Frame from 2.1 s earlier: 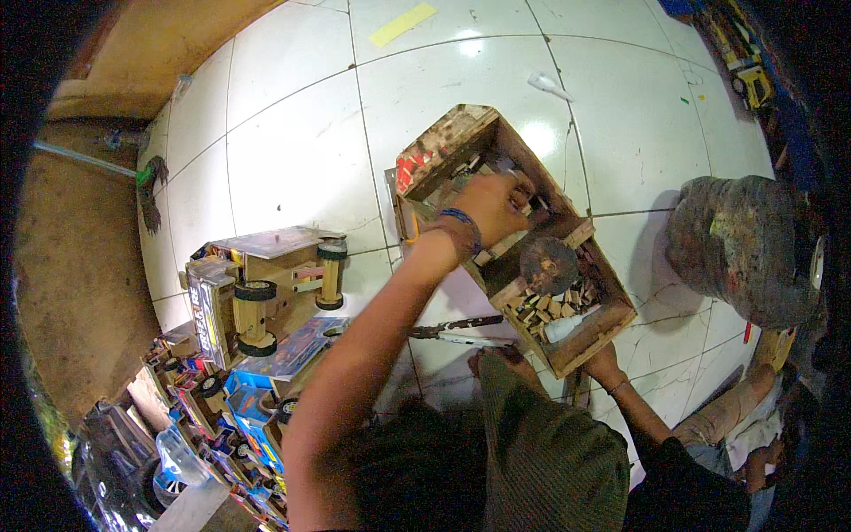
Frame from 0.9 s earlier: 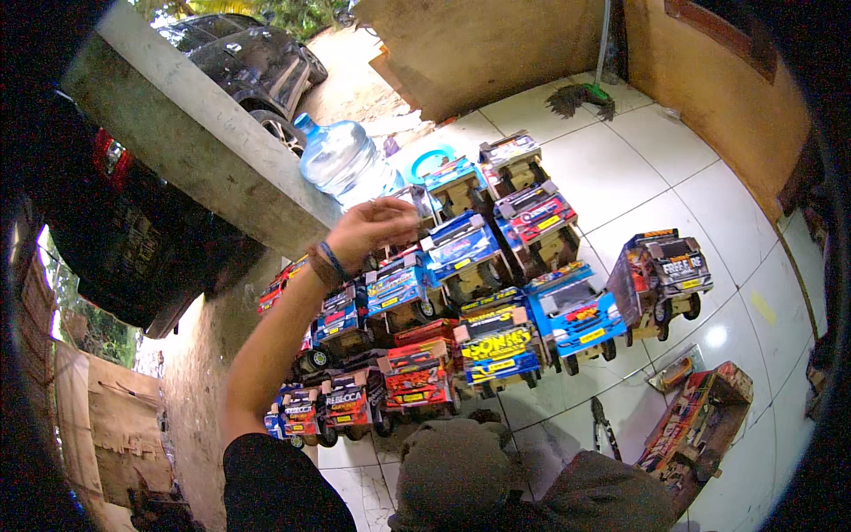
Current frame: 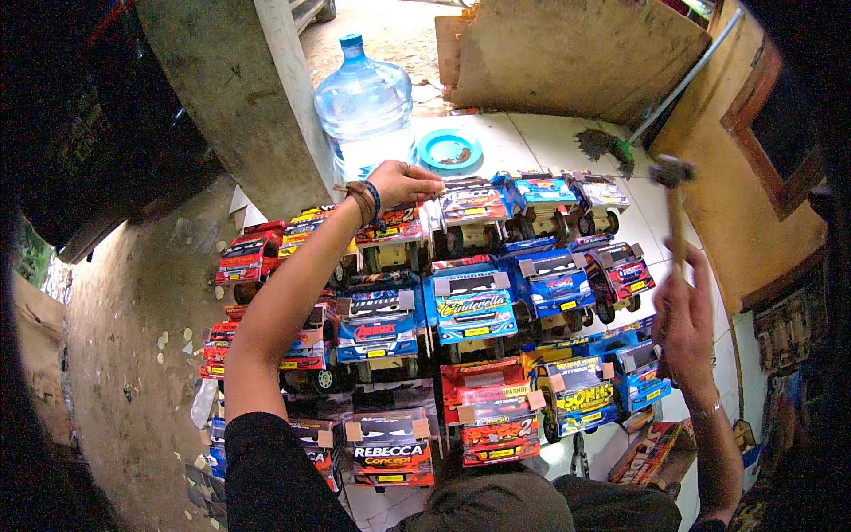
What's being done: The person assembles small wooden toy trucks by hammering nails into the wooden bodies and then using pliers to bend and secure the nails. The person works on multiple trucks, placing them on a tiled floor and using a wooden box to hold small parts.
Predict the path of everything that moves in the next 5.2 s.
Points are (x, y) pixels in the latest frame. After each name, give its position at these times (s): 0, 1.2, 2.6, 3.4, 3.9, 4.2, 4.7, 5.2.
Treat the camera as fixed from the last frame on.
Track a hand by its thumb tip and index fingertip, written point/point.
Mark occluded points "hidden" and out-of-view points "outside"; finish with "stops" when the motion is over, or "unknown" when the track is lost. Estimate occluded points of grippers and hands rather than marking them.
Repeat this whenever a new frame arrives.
hammer with wooden handle: (675, 246) (499, 195) (493, 172) (493, 192) (499, 175) (501, 184) (503, 181) (505, 198)
right hand: (673, 270)/(671, 242) (503, 209)/(492, 181) (510, 197)/(488, 164) (509, 209)/(488, 172) (514, 195)/(494, 162) (517, 201)/(497, 171) (516, 202)/(499, 167) (518, 215)/(502, 181)

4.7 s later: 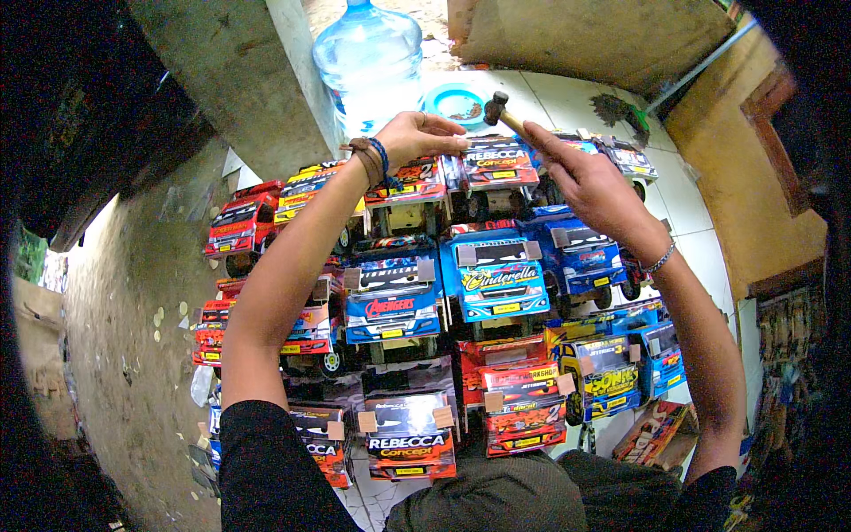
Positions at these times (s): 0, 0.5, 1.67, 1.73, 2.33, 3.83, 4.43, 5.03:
hammer with wooden handle: (535, 140) (535, 158) (524, 168) (528, 165) (780, 367) outside outside (670, 506)
left hand: (462, 140)/(462, 136) (464, 142)/(463, 139) (466, 139)/(461, 141) (466, 137)/(463, 139) (438, 139)/(436, 143) (409, 100)/(407, 106) (423, 96)/(421, 97) (464, 79)/(473, 65)
right hand: (549, 164)/(530, 124) (549, 178)/(532, 139) (544, 193)/(521, 143) (547, 189)/(528, 139) (778, 361)/(787, 320) (619, 502)/(622, 506) (620, 504)/(631, 495) (675, 483)/(676, 485)

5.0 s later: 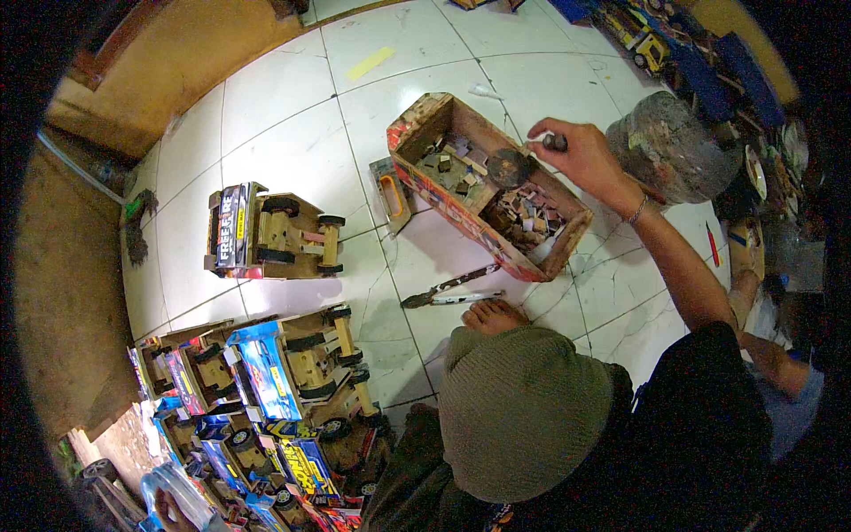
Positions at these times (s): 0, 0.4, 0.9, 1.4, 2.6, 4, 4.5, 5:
hammer with wooden handle: (574, 153) (532, 109) (508, 117) (509, 104) (439, 154) (203, 278) (162, 470) (179, 480)
small wooden square with nail: hidden hidden hidden hidden (155, 447) (185, 451) (185, 449) (186, 444)
left hand: (171, 495)/(159, 487) (295, 459)/(285, 425) (442, 465)/(431, 419) (440, 463)/(428, 421) (162, 467)/(152, 437) (180, 457)/(183, 447) (182, 455)/(183, 445) (190, 457)/(190, 452)
right hand: (530, 152)/(536, 140) (467, 158)/(470, 149) (475, 172)/(476, 167) (465, 179)/(471, 162) (294, 41)/(267, 27) (195, 305)/(201, 264) (177, 475)/(164, 464) (188, 473)/(171, 481)

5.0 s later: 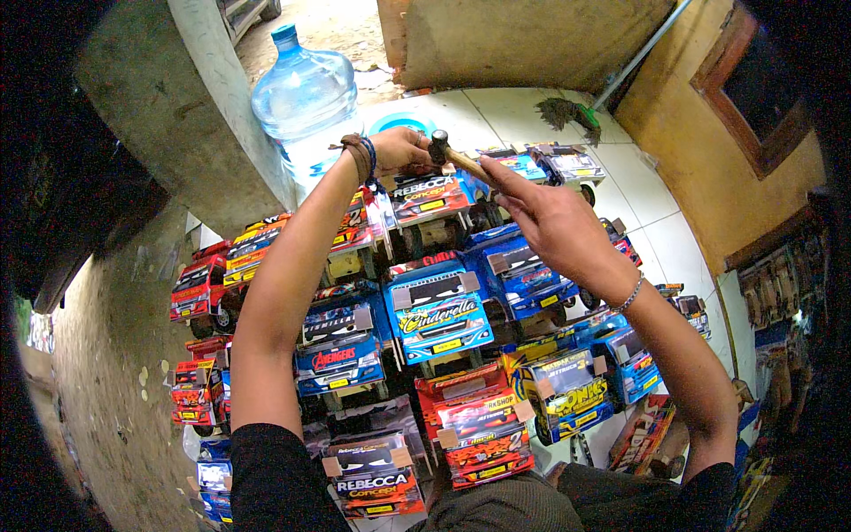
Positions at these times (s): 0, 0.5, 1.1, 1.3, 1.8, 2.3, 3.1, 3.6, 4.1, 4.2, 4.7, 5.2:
hammer with wooden handle: (489, 177) (495, 182) (482, 185) (479, 179) (479, 184) (656, 170) (691, 492) (613, 521) (624, 505) (631, 505) outside (623, 519)
left hand: (427, 166)/(431, 167) (439, 162)/(439, 164) (428, 161)/(436, 163) (425, 163)/(436, 162) (430, 159)/(441, 161) (440, 158)/(441, 158) (366, 137)/(391, 124) (366, 132)/(387, 119) (357, 127)/(378, 120) (358, 111)/(371, 111) (447, 81)/(453, 63) (679, 388)/(702, 390)
right hand: (509, 203)/(490, 161) (512, 206)/(494, 164) (500, 208)/(479, 169) (499, 210)/(477, 168) (499, 213)/(473, 167) (659, 215)/(671, 159) (685, 476)/(685, 478) (626, 483)/(638, 478) (634, 481)/(638, 479) (640, 482)/(642, 481) (646, 497)/(635, 500) (625, 498)/(622, 500)

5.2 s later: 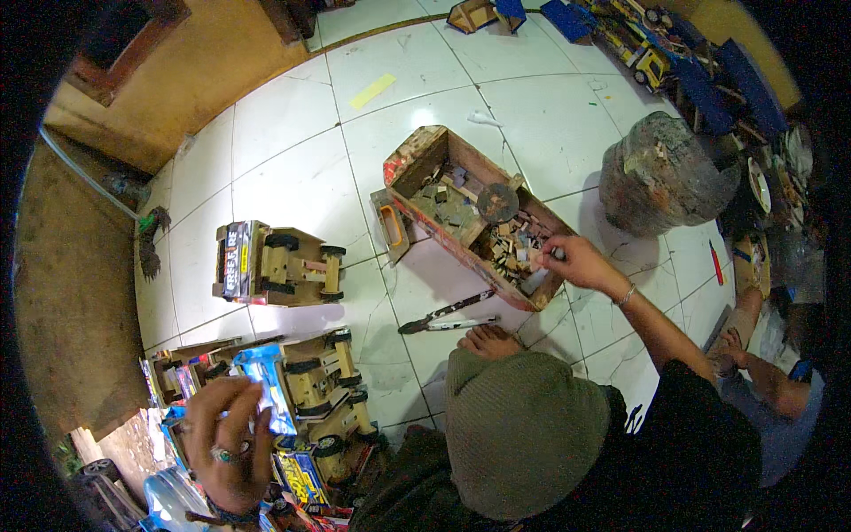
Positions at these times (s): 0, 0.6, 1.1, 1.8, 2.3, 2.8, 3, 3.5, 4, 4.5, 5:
hammer with wooden handle: (574, 263) (626, 284) (627, 286) (624, 288) (626, 289) (624, 290) (625, 291) (622, 292) (621, 290) (601, 261) (491, 248)
wooden parts box: (479, 217) (491, 237) (494, 241) (492, 251) (492, 249) (492, 246) (492, 246) (490, 247) (493, 244) (493, 232) (493, 232)
small wooden square with nail: hidden hidden hidden hidden hidden hidden hidden hidden (473, 210) (358, 255) (302, 299)
left hand: (260, 413)/(252, 389) (440, 264)/(439, 246) (447, 231)/(441, 221) (452, 225)/(452, 221) (456, 249)/(455, 248) (457, 255)/(461, 253) (458, 258)/(458, 255) (460, 255)/(452, 246) (482, 197)/(476, 204) (342, 235)/(352, 242) (295, 307)/(300, 288)
right hand: (540, 262)/(546, 257) (565, 293)/(567, 281) (572, 294)/(567, 282) (570, 290)/(566, 282) (570, 292)/(566, 282) (565, 288)/(564, 277) (565, 288)/(564, 279) (568, 291)/(561, 276) (570, 289)/(561, 269) (556, 195)/(541, 190) (480, 239)/(466, 230)

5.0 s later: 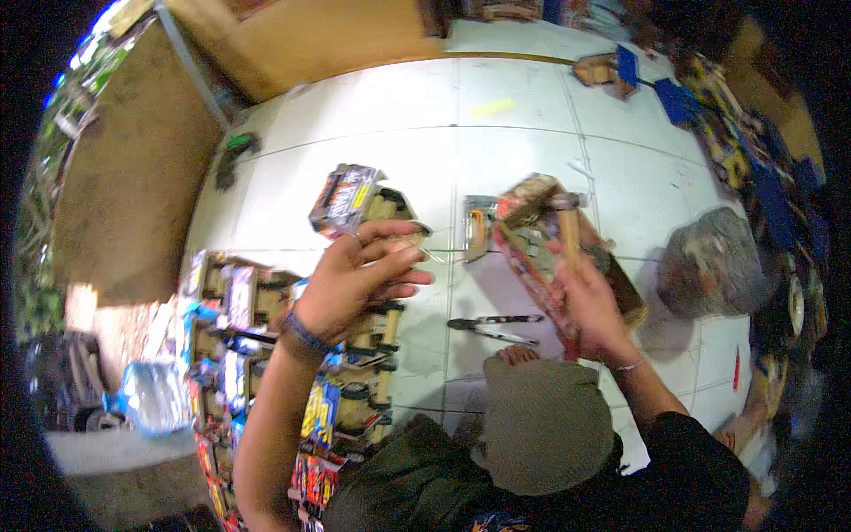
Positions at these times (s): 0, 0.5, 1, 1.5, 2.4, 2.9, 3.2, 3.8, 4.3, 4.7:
hammer with wooden handle: (570, 266) (624, 287) stops
metal pliers: (492, 327) (492, 327) (492, 327) (485, 328) (491, 281) (497, 290) (496, 291) (504, 273) stops
small wooden square with nail: (412, 245) (473, 257) (484, 253) (447, 270) (445, 255) (451, 258) (453, 261) (465, 251) stops
left hand: (408, 247)/(410, 236) (466, 249)/(468, 248) (485, 253)/(482, 246) (447, 280)/(430, 253) (446, 254)/(448, 249) (453, 260)/(454, 256) (455, 263)/(456, 260) (459, 263)/(456, 255) (459, 264)/(458, 248) (460, 264)/(460, 248)
right hand: (562, 258)/(550, 249) (621, 294)/(631, 286) (600, 302)/(606, 287) (490, 342)/(496, 320) (492, 311)/(482, 283) (494, 318)/(489, 302) (496, 325)/(488, 310) (504, 299)/(504, 277) (507, 302)/(499, 252) (508, 302)/(498, 255)

